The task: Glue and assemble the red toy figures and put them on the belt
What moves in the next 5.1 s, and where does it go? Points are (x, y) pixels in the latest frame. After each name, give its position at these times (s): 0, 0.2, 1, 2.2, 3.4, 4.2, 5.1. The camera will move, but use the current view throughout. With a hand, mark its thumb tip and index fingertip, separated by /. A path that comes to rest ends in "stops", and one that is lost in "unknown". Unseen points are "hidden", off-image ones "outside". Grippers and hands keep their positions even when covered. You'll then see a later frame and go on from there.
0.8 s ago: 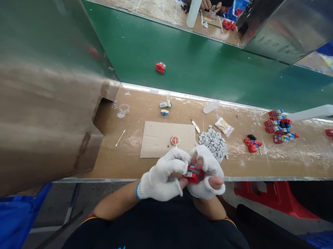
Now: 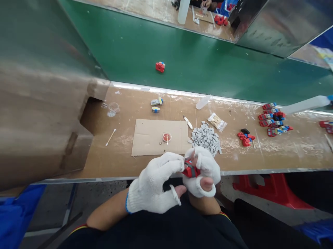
red toy robot torso: (190, 169) (191, 170) (189, 172) (146, 127) (150, 130) (161, 143) (160, 143)
wooden cotton swab: (167, 140) (167, 140) (167, 140) (166, 140) (172, 135) (165, 137) (166, 136)
left hand: (186, 188)/(188, 176) (182, 183)/(188, 175) (175, 167)/(180, 179) (151, 131)/(146, 124) (154, 136)/(152, 128) (165, 150)/(161, 142) (165, 150)/(161, 141)
right hand: (209, 185)/(188, 172) (210, 176)/(188, 167) (206, 178)/(187, 173) (169, 142)/(169, 145) (175, 134)/(179, 139) (167, 136)/(176, 144) (168, 135)/(175, 144)

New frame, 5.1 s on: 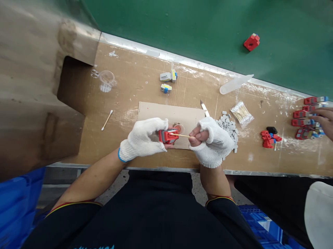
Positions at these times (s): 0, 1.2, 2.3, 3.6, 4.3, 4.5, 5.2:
left hand: (174, 146)/(170, 133) (174, 145)/(165, 133) (175, 148)/(162, 135) (174, 148)/(164, 135) (173, 144)/(169, 134) (173, 145)/(169, 134) (173, 146)/(164, 136)

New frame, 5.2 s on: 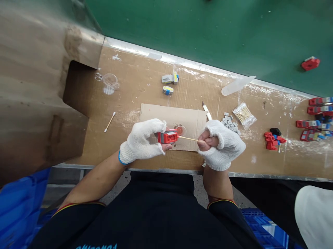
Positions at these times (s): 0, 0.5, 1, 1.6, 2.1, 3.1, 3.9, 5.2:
red toy robot torso: (168, 137) (168, 138) (169, 138) (169, 138) (168, 138) (167, 137) (165, 137) (141, 110)
wooden cotton swab: (188, 139) (186, 138) (182, 141) (185, 139) (184, 140) (183, 138) (181, 139) (184, 135)
left hand: (174, 147)/(166, 138) (174, 147)/(167, 137) (174, 148)/(169, 137) (173, 148)/(169, 138) (174, 147)/(167, 140) (175, 150)/(170, 134) (170, 148)/(168, 133) (134, 117)/(134, 105)
right hand: (190, 134)/(197, 148) (186, 134)/(192, 148) (183, 135)/(190, 152) (186, 136)/(191, 149) (184, 136)/(193, 150) (182, 135)/(192, 147) (179, 137)/(183, 145) (194, 139)/(192, 133)

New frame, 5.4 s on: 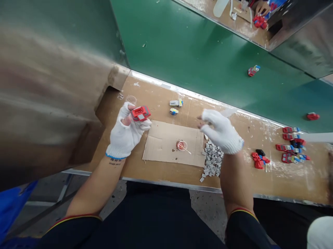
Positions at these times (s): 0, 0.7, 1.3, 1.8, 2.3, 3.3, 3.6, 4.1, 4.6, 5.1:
red toy robot torso: (140, 113) (163, 139) (167, 178) (172, 179) (170, 178) (181, 202) (184, 209) (186, 212) stops
gray, yellow and blue toy waist piece: (174, 111) (175, 148) (176, 199) (178, 200) (178, 194) (185, 216) (187, 222) stops
left hand: (131, 115)/(131, 111) (156, 144)/(158, 134) (167, 207)/(168, 175) (174, 211)/(177, 182) (175, 208)/(175, 176) unknown

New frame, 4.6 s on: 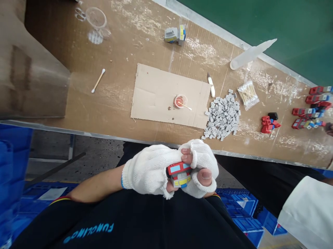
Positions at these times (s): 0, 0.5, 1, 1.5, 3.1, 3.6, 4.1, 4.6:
red toy robot torso: (178, 169) (178, 168) (179, 168) (179, 168) (176, 158) (182, 168) stops
gray, yellow and blue toy waist piece: (181, 180) (181, 179) (181, 179) (181, 179) (175, 147) (179, 155) stops
left hand: (181, 189)/(190, 169) (180, 191)/(193, 170) (181, 191)/(188, 170) (183, 186)/(189, 168) (176, 140)/(168, 151) unknown
right hand: (204, 172)/(177, 163) (204, 173)/(175, 161) (204, 173)/(179, 166) (202, 171)/(179, 162) (180, 171)/(174, 153) (208, 158)/(185, 159) (205, 166)/(181, 158) (201, 158)/(179, 158)

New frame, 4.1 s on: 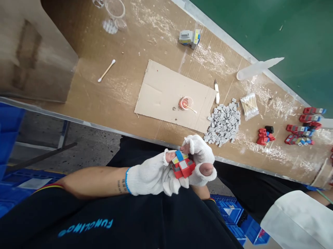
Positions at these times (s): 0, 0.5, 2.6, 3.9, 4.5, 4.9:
red toy robot torso: (184, 169) (183, 168) (191, 173) (188, 172) stops
gray, yellow and blue toy waist piece: (180, 158) (179, 158) (186, 161) stops
right hand: (208, 169)/(182, 159) (204, 161)/(180, 159) (208, 160)/(185, 160) (208, 163)/(184, 162) (210, 167)/(187, 163) (209, 169)/(186, 161)

